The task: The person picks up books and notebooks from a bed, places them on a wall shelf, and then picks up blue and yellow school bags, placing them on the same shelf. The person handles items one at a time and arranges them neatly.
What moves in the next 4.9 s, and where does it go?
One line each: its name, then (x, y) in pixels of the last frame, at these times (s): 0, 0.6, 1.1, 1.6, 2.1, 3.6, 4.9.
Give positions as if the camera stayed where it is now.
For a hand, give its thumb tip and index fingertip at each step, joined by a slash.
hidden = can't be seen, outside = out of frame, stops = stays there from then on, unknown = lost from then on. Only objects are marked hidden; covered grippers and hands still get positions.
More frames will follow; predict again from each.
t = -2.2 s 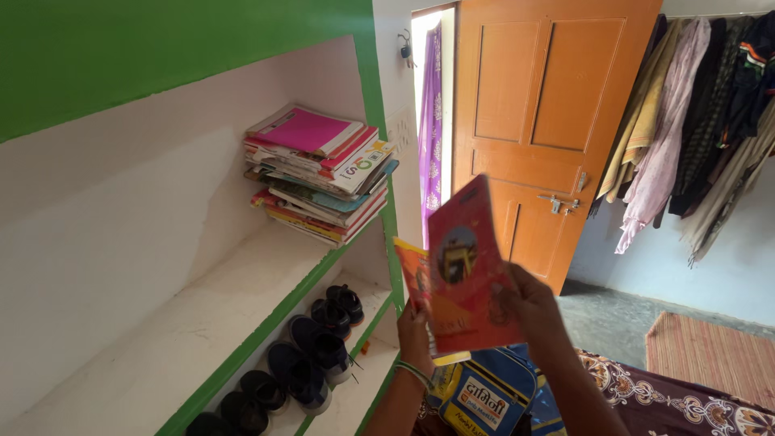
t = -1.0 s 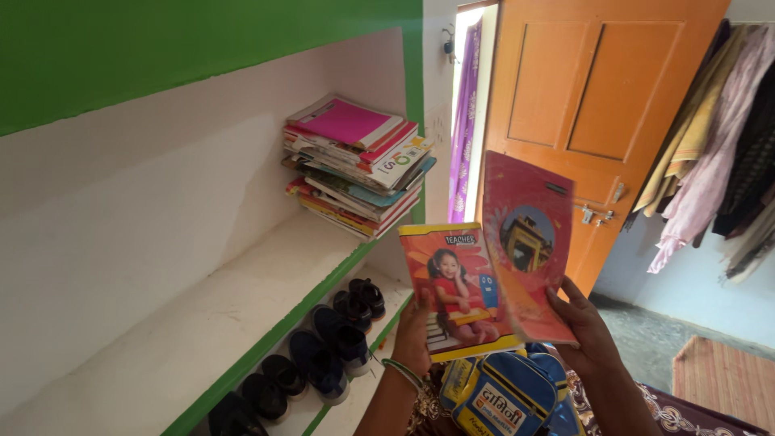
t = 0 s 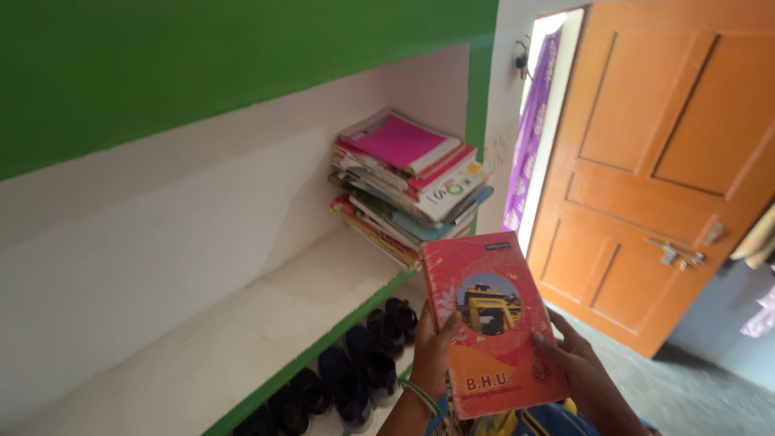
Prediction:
red B.H.U. notebook: (492, 322) (464, 188) (433, 146) (415, 139) (415, 139) (375, 196) (375, 196)
left hand: (459, 311)/(453, 290) (426, 195)/(407, 180) (405, 147)/(383, 154) (405, 156)/(378, 152) (409, 161)/(381, 155) (705, 373)/(717, 374) outside
right hand: (540, 336)/(535, 315) (513, 224)/(509, 206) (480, 156)/(493, 152) (447, 158)/(470, 130) (431, 172)/(437, 155) outside/(754, 422) outside

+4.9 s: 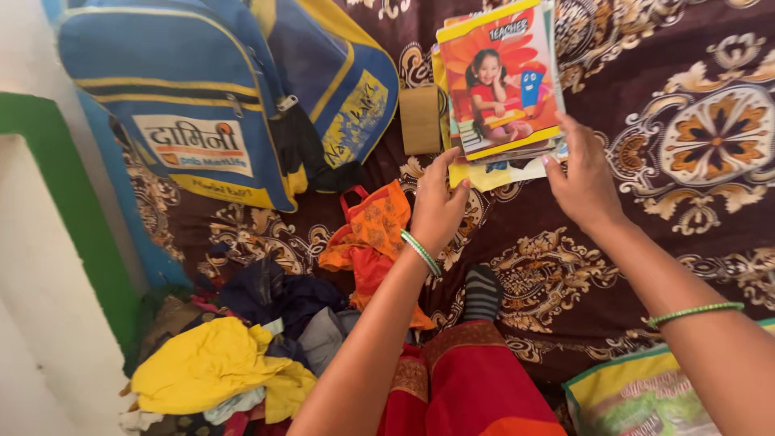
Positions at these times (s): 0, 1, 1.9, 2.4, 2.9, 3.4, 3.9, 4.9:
yellow-edged Teacher notebook with girl picture: (499, 80) (472, 139) (490, 169) (605, 153) hidden hidden hidden hidden
teal notebook: hidden (511, 116) (427, 173) (272, 163) hidden hidden hidden hidden
left hand: (468, 182)/(458, 150) (462, 176)/(453, 169) (440, 195)/(435, 176) (369, 265)/(292, 200) unknown
right hand: (545, 158)/(559, 112) (505, 154)/(523, 152) (521, 198)/(527, 180) (582, 331)/(598, 269) unknown

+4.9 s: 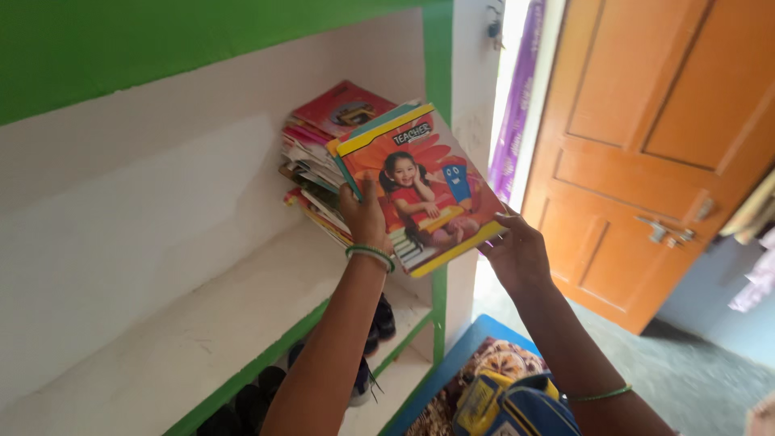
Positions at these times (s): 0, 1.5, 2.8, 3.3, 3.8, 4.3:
yellow-edged Teacher notebook with girl picture: (421, 190) (369, 122) (364, 112) (351, 115) stops
left hand: (365, 173)/(367, 183) (337, 119)/(307, 119) (353, 123)/(347, 114) (390, 161)/(386, 152) (383, 194)/(384, 185) (405, 234)/(411, 229)
right hand: (500, 216)/(488, 196) (427, 124)/(438, 105) (386, 171)/(393, 135) (397, 190)/(398, 155) (409, 209)/(409, 182) (462, 248)/(463, 222)

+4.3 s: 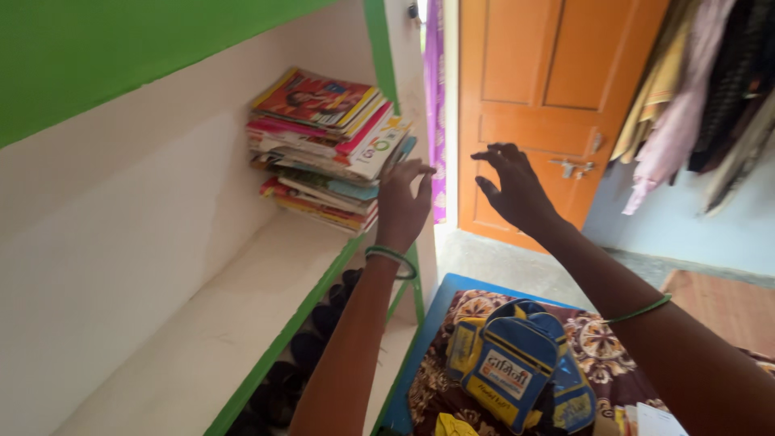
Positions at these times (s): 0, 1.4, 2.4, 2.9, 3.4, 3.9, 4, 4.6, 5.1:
white spiral desk calendar: (660, 423) (660, 423) (653, 424) outside outside outside outside outside outside
newspaper-covered book: hidden outside outside outside (634, 415) (621, 434) (622, 432) outside outside
left hand: (429, 175)/(433, 171) (743, 364)/(739, 352) outside/(622, 424) outside outside/(603, 435) outside outside outside outside
right hand: (479, 181)/(477, 157) outside outside outside outside outside outside outside outside

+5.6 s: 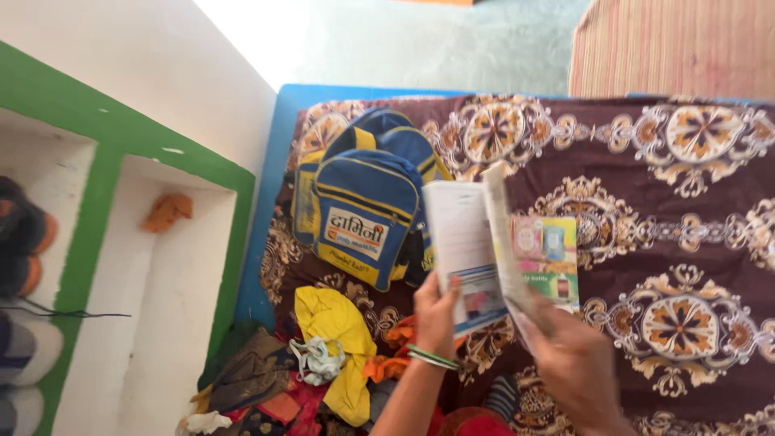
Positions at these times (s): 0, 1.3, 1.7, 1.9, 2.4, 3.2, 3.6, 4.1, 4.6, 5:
white spiral desk calendar: (463, 254) outside hidden hidden hidden hidden hidden hidden hidden hidden

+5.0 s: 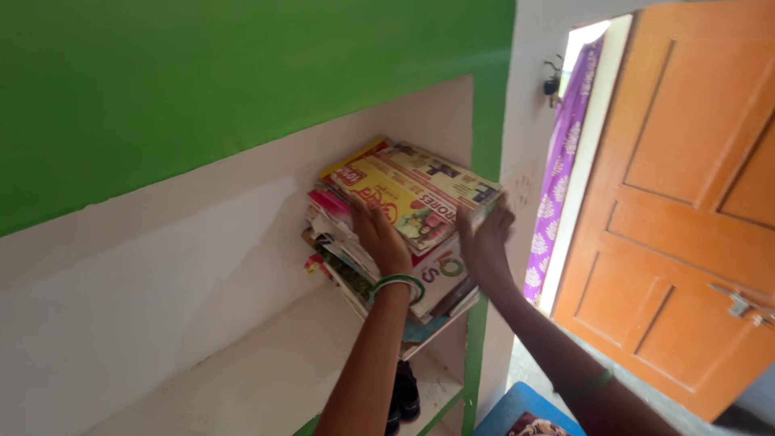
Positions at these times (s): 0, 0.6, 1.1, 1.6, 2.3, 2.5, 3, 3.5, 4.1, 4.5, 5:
newspaper-covered book: (414, 194) (390, 171) (388, 172) (389, 179) (366, 185) (366, 185) (366, 185) hidden hidden hidden hidden
left hand: (372, 203)/(351, 194) (367, 201)/(357, 190) (366, 202)/(359, 188) (369, 206)/(366, 192) (392, 244)/(384, 222) (478, 338)/(480, 316) outside outside outside outside outside
right hand: (461, 210)/(506, 194) (416, 222)/(413, 184) (409, 208)/(399, 188) (401, 235)/(410, 194) (490, 319)/(489, 290) (518, 356)/(513, 331) outside outside outside outside outside

